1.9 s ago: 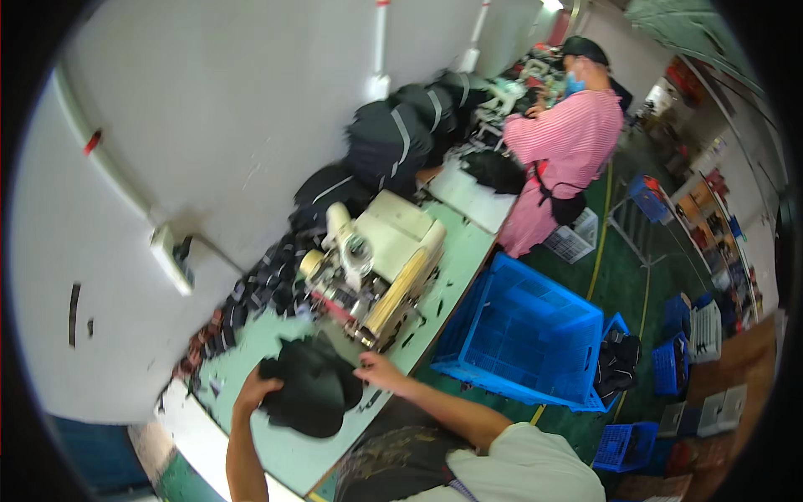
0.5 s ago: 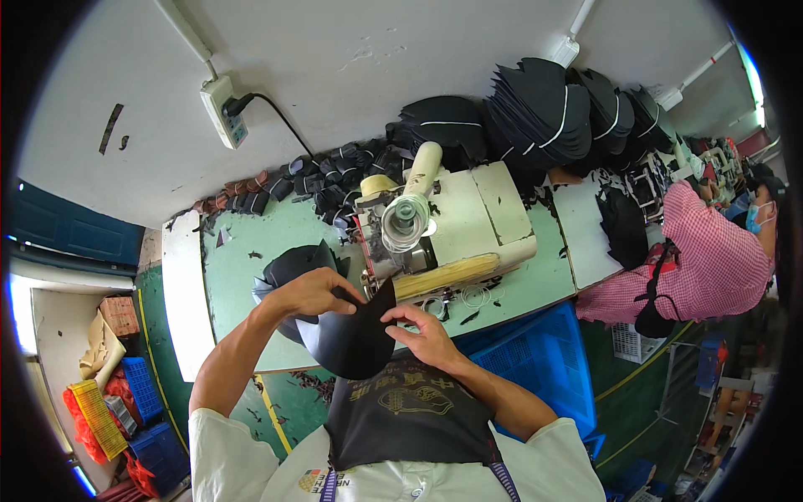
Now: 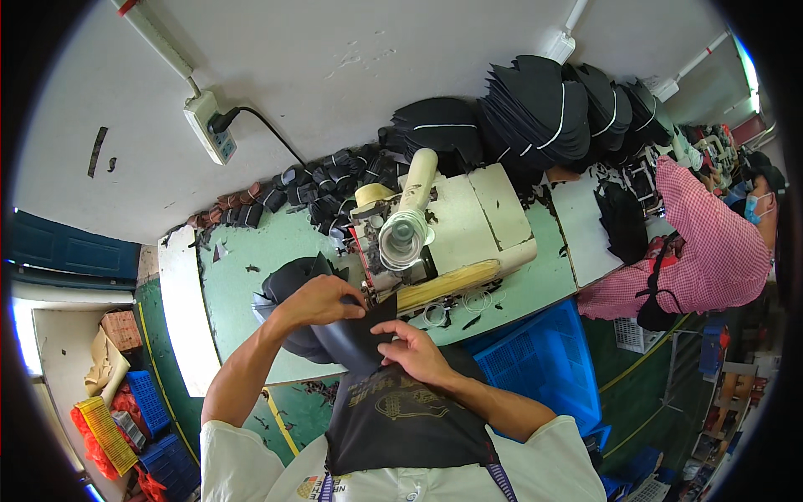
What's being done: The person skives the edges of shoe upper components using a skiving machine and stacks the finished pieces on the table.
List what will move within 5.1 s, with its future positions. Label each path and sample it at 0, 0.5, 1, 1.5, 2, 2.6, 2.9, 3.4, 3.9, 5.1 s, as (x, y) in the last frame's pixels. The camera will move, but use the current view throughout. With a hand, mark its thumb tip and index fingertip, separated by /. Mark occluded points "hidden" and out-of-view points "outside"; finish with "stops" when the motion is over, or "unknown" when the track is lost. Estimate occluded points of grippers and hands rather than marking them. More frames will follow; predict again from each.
black shoe upper piece: (355, 336) (355, 326) (410, 313) (425, 314) (435, 300) (484, 236) stops
black shoe upper piece: hidden hidden (298, 307) (298, 307) (298, 307) (302, 310) (354, 347) (350, 324) (419, 321) (421, 307)
left hand: (360, 320)/(361, 311) (368, 295)/(367, 288) (400, 291)/(391, 292) (385, 312)/(385, 306) (394, 281)/(388, 281) (292, 289)/(277, 268) (349, 317)/(353, 309) (369, 289)/(365, 283) (390, 315)/(388, 307) (385, 283)/(382, 287)
right hand: (379, 349)/(370, 334) (383, 324)/(376, 310) (426, 303)/(434, 273) (454, 308)/(447, 299) (467, 289)/(453, 286) (475, 297)/(459, 290) (384, 343)/(372, 329) (382, 316)/(375, 301) (439, 315)/(433, 297) (451, 303)/(439, 300)

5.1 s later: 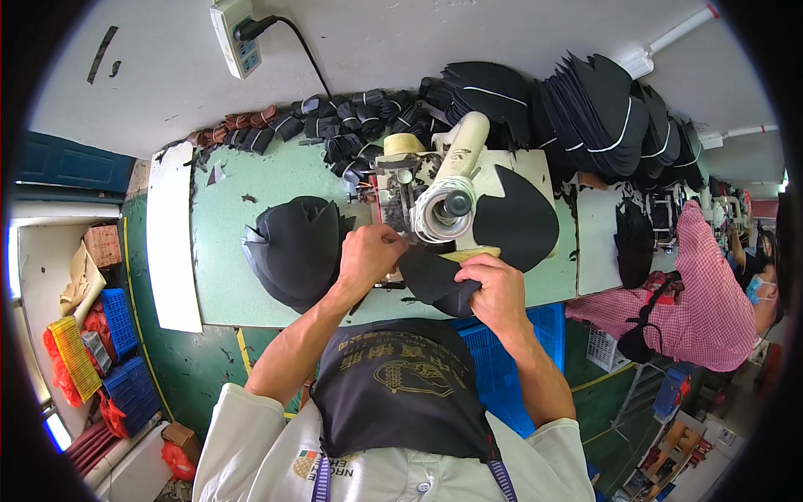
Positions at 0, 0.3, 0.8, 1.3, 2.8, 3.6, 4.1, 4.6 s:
black shoe upper piece: (438, 280) (494, 281) (520, 221) (520, 221) (520, 221) hidden hidden hidden
black shoe upper piece: (295, 252) (295, 252) (303, 254) (360, 298) (471, 268) (513, 225) stops
black shoe upper piece: hidden hidden hidden hidden (296, 255) (329, 296) (351, 288) (424, 296)
left hand: (404, 244)/(398, 247) (408, 252)/(403, 249) (292, 231)/(285, 206) (373, 262)/(370, 253) (413, 246)/(406, 244) (329, 272)/(336, 256) (384, 248)/(381, 237) (396, 287)/(391, 279)
right hand: (470, 284)/(459, 277) (522, 277)/(512, 266) (446, 306)/(430, 296) (385, 295)/(379, 279) (500, 271)/(486, 261) (376, 316)/(364, 296) (387, 283)/(381, 266) (445, 295)/(442, 275)

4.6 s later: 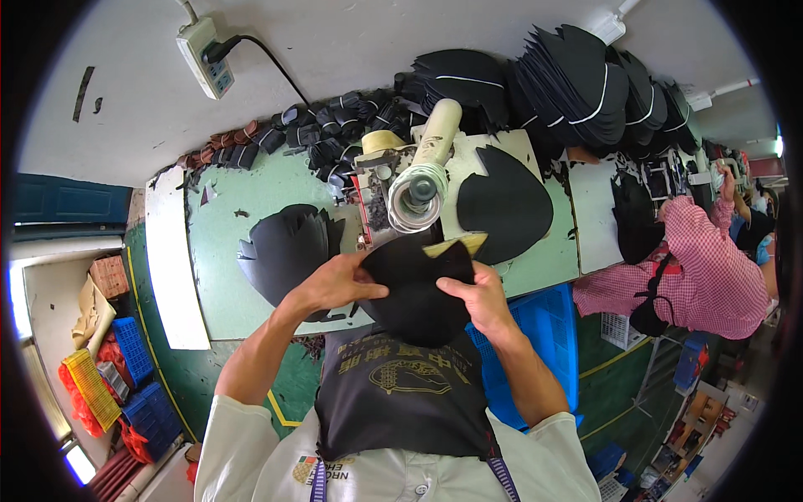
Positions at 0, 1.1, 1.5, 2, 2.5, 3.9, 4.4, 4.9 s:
black shoe upper piece: (418, 290) (518, 216) (505, 207) (505, 207) (505, 207) hidden hidden hidden
black shoe upper piece: (287, 254) (287, 254) (294, 265) (349, 294) (414, 289) (507, 206) stops
black shoe upper piece: hidden hidden hidden hidden (288, 253) (291, 262) (351, 295) (406, 295)
left hand: (388, 284)/(383, 276) (324, 244)/(321, 230) (281, 258)/(278, 241) (365, 254)/(362, 247) (387, 287)/(382, 272) (281, 257)/(273, 245) (364, 260)/(362, 251) (402, 262)/(396, 251)
right hand: (438, 286)/(433, 266) (550, 264)/(543, 243) (406, 307)/(388, 298) (377, 287)/(369, 269) (440, 280)/(441, 248) (413, 309)/(396, 303) (382, 290)/(373, 274) (423, 289)/(429, 247)

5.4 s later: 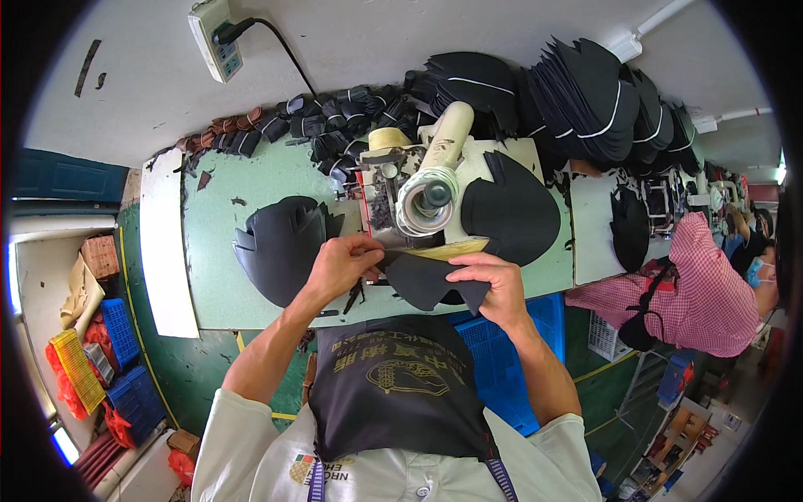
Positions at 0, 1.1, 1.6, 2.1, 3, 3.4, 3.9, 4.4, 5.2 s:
black shoe upper piece: (433, 280) (515, 215) (515, 215) (515, 215) hidden hidden hidden hidden hidden
black shoe upper piece: (284, 248) (314, 289) (344, 285) (412, 295) (506, 239) (509, 214) stops
black shoe upper piece: hidden hidden hidden (284, 249) (284, 249) (289, 253) (349, 294) (410, 289) (435, 275)
left hand: (381, 257)/(382, 254) (308, 268)/(313, 253) (371, 243)/(366, 234) (390, 276)/(388, 265) (378, 247)/(375, 245) (276, 248)/(270, 222) (361, 260)/(361, 251) (406, 261)/(401, 253) (394, 240)/(387, 237)
right hand: (462, 284)/(449, 274) (380, 314)/(366, 297) (384, 279)/(377, 262) (429, 286)/(429, 260) (537, 264)/(528, 251) (444, 301)/(424, 288) (381, 294)/(374, 275) (424, 281)/(431, 244) (470, 273)/(451, 262)

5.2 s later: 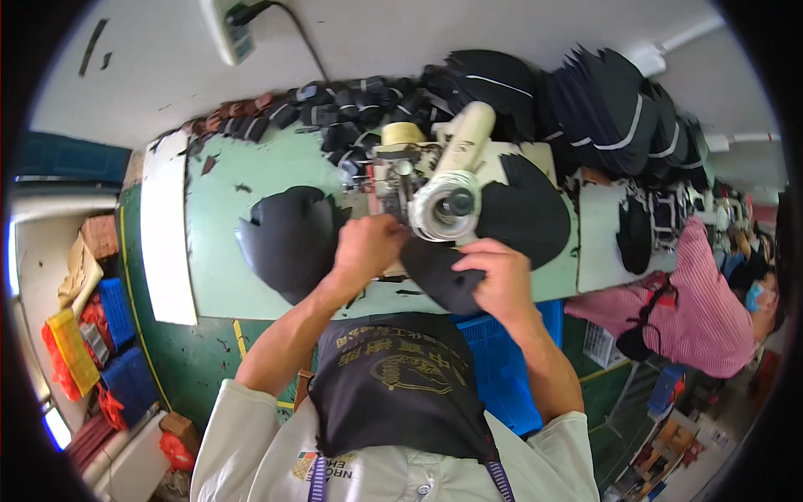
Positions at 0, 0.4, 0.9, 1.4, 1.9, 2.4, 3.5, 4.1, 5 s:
black shoe upper piece: (443, 275) (563, 228) (526, 217) (526, 217) (526, 217) (526, 217) hidden hidden hidden
black shoe upper piece: (289, 242) (289, 242) (338, 296) (363, 279) (421, 297) (433, 275) (529, 216) stops
black shoe upper piece: hidden hidden hidden hidden (290, 239) (290, 239) (360, 296) (406, 289) (483, 272)
left hand: (404, 237)/(397, 234) (311, 226)/(310, 198) (330, 266)/(338, 253) (387, 240)/(379, 234) (377, 285)/(377, 280) (397, 238)/(391, 236) (368, 267)/(367, 258) (407, 258)/(398, 251) (413, 243)/(408, 242)
right hand: (480, 275)/(462, 264) (573, 277)/(572, 254) (373, 319)/(363, 300) (393, 274)/(387, 256) (450, 294)/(444, 276) (476, 282)/(458, 271) (382, 299)/(375, 278) (429, 282)/(444, 241) (521, 277)/(503, 259)

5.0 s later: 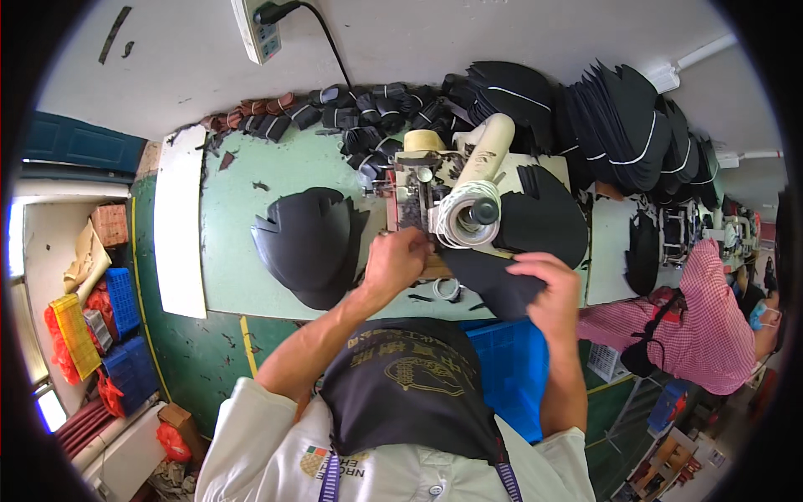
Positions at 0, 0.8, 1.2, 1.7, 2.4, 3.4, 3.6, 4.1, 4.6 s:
black shoe upper piece: (496, 281) (542, 229) (542, 229) (542, 229) (542, 229) hidden hidden hidden hidden
black shoe upper piece: (304, 246) (360, 296) (365, 280) (436, 301) (485, 280) (540, 228) stops
black shoe upper piece: hidden hidden hidden (305, 242) (305, 242) (373, 295) (367, 283) (435, 301) (451, 282)
left hand: (428, 249)/(423, 248) (354, 277)/(359, 265) (390, 248)/(388, 239) (397, 297)/(394, 289) (426, 247)/(419, 246) (388, 264)/(388, 256) (397, 252)/(392, 243) (387, 297)/(387, 290) (415, 242)/(407, 239)
right hand: (534, 288)/(517, 269) (394, 312)/(386, 294) (399, 281)/(394, 262) (465, 302)/(466, 274) (521, 286)/(508, 270) (402, 295)/(395, 277) (405, 282)/(400, 264) (465, 299)/(465, 277) (496, 284)/(479, 273)

